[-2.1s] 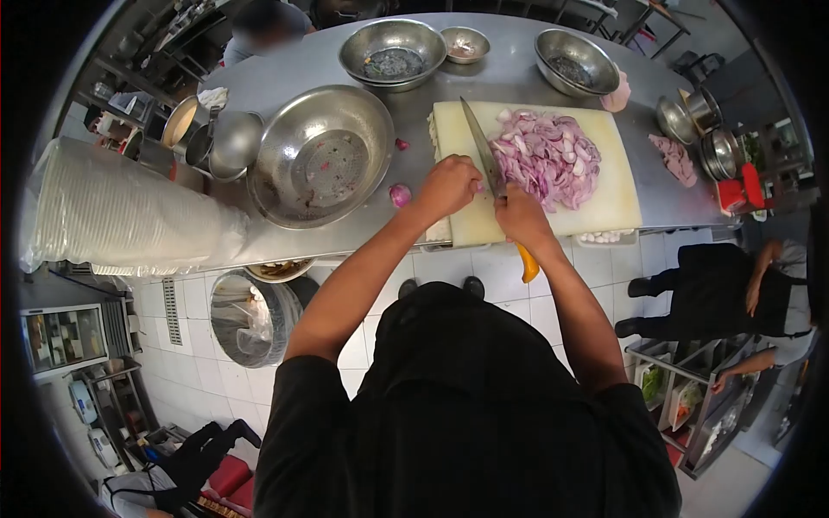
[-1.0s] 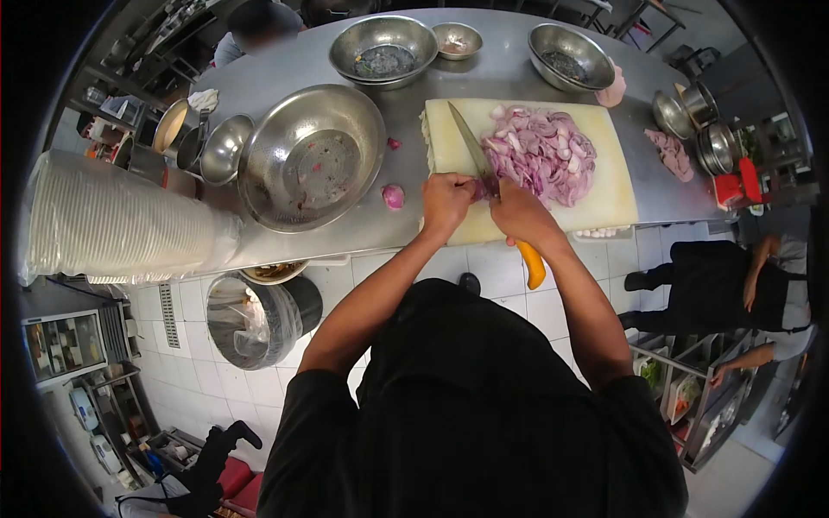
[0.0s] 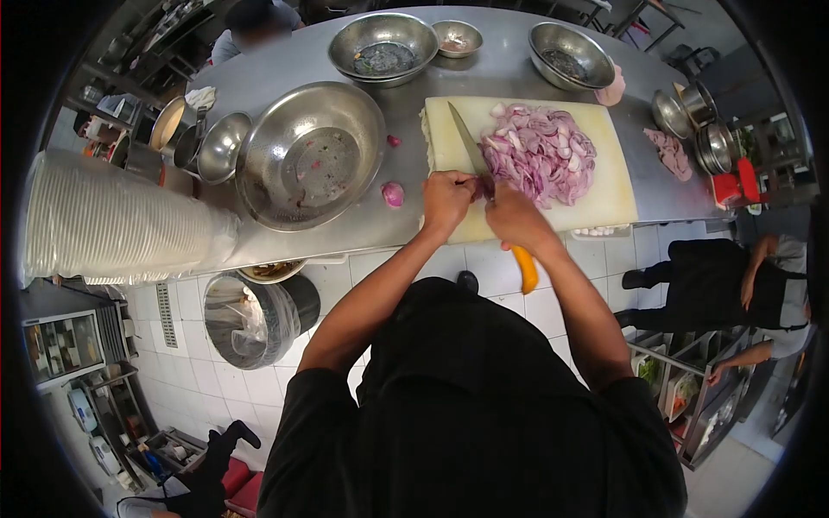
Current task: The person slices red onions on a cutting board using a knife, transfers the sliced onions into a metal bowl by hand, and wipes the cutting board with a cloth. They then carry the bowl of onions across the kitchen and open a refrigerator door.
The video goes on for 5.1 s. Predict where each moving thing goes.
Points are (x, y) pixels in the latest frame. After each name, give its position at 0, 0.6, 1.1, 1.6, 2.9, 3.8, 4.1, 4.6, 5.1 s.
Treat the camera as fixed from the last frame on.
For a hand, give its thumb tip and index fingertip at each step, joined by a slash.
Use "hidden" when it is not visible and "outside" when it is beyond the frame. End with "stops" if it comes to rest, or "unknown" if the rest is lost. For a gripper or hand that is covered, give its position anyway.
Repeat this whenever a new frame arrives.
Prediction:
red onion half: (392, 193) (392, 193) (392, 193) (392, 193) (472, 184) stops

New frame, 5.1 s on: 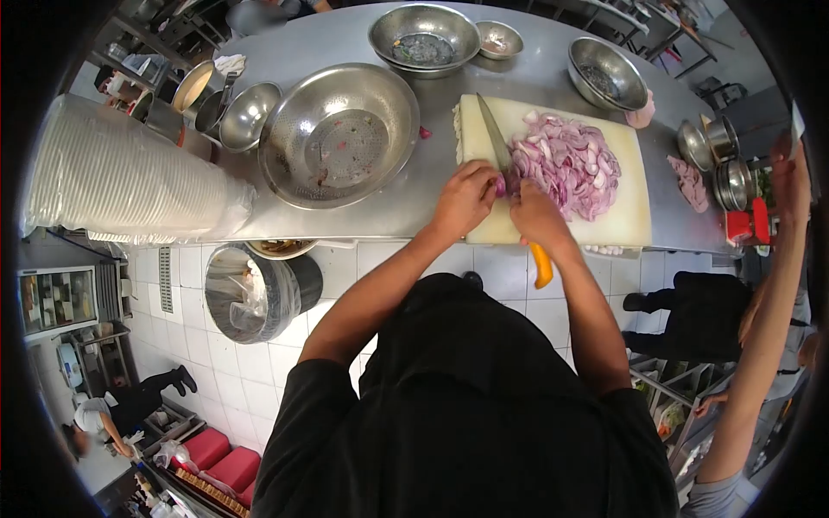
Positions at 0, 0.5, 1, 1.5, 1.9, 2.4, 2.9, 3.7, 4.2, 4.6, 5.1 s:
chef's knife with orange handle: (509, 176) (512, 182) (511, 182) (502, 183) (514, 188) (513, 187) (512, 186) (515, 177) (533, 179) (557, 219) (649, 202)
left hand: (495, 183)/(500, 170) (493, 184)/(491, 181) (493, 180)/(492, 181) (494, 180)/(494, 181) (495, 179)/(495, 182) (495, 179)/(496, 181) (495, 179)/(496, 181) (498, 181)/(497, 179) (528, 182)/(530, 173) (555, 155)/(556, 147) (724, 162)/(721, 132)
right hand: (517, 194)/(520, 194) (520, 200)/(521, 199) (520, 204)/(521, 205) (510, 204)/(513, 202) (524, 207)/(524, 203) (525, 207)/(523, 204) (523, 206)/(522, 201) (517, 198)/(526, 190) (536, 218)/(553, 205) (552, 257)/(573, 239) (642, 230)/(656, 224)

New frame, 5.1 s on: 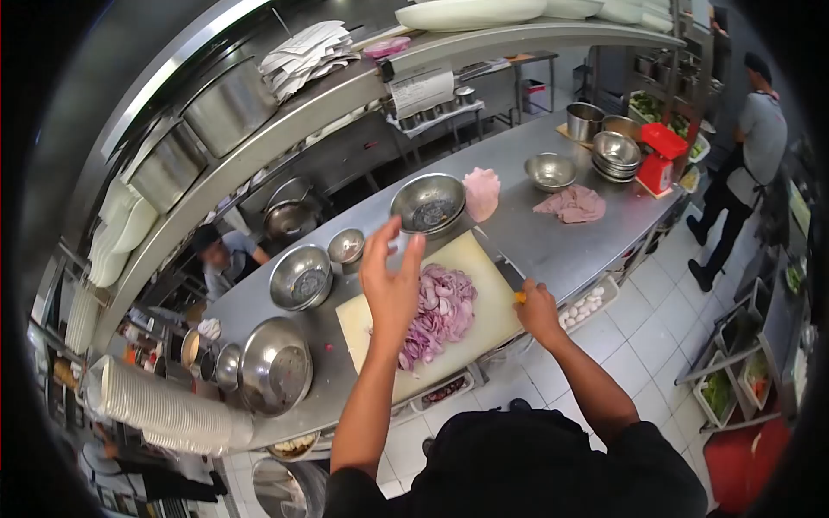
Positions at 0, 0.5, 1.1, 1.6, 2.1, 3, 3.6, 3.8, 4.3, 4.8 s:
left hand: (415, 239)/(398, 220) (493, 298)/(492, 296) (570, 443)/(574, 419) (561, 451)/(563, 425) (629, 363)/(628, 353) (738, 223)/(736, 221) (701, 205)/(695, 203) (689, 213)/(683, 213) (715, 166)/(712, 163) (766, 113)/(765, 109)
right hand: (517, 307)/(527, 290) (551, 273)/(550, 268) (600, 449)/(598, 453) (598, 420)/(601, 423) (638, 391)/(638, 398) (735, 313)/(734, 322) (758, 246)/(757, 249) (769, 212)/(768, 215) (774, 177)/(774, 179) (777, 162)/(777, 163)

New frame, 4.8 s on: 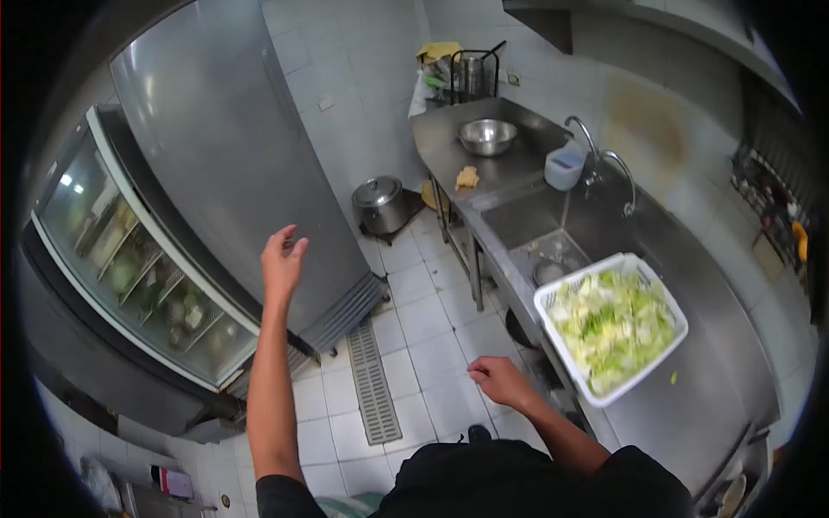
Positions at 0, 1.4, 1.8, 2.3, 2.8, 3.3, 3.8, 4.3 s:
small cylindrical steel pot: (471, 73) (471, 73) (465, 70) (478, 67) (452, 24) (548, 159) (485, 223) (325, 366)
left hand: (304, 238)/(294, 224) (419, 83)/(413, 79) (457, 69)/(454, 63) (465, 66)/(457, 65) (464, 69)/(456, 65) (440, 103)/(447, 98) (449, 177)/(456, 182) (389, 288)/(388, 299)
right hand: (471, 374)/(471, 371) (453, 86)/(454, 86) (445, 61)/(448, 57) (455, 65)/(460, 65) (451, 24)/(454, 24) (509, 147)/(509, 143) (463, 186)/(469, 185) (321, 363)/(315, 365)

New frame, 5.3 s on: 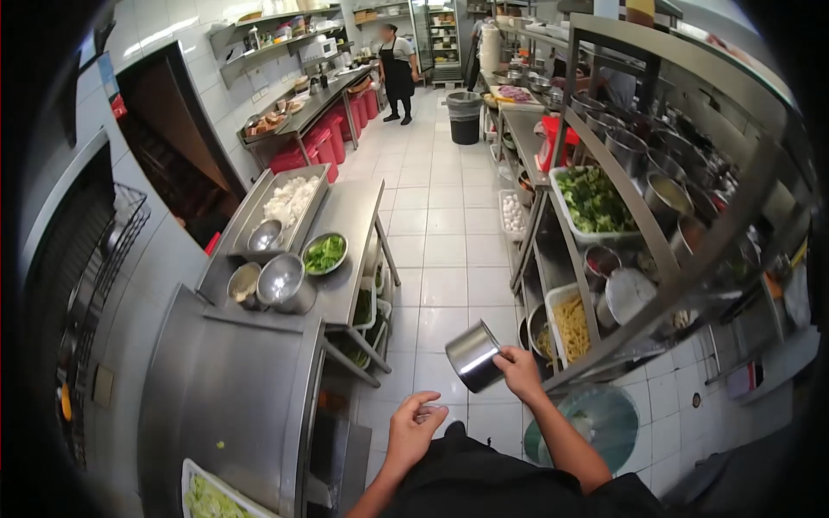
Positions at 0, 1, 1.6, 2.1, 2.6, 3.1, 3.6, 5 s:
small cylindrical steel pot: (477, 357) (414, 139) (453, 97) (443, 84) (473, 59) (467, 71) (468, 76) (457, 78)
grey cloth: hidden hidden hidden (586, 25) (484, 31) (465, 108) (469, 100) (455, 98)
left hand: (445, 411)/(439, 397) (396, 159)/(400, 168) (445, 110)/(441, 110) (435, 95)/(432, 94) (475, 73)/(473, 72) (473, 84)/(473, 83) (471, 88)/(472, 88) (459, 88)/(462, 87)
right hand: (496, 358)/(494, 356) (420, 156)/(418, 156) (512, 20)/(517, 19) (583, 17)/(592, 17) (474, 17)/(477, 13) (475, 103)/(477, 104) (477, 92)/(481, 95) (461, 96)/(461, 99)

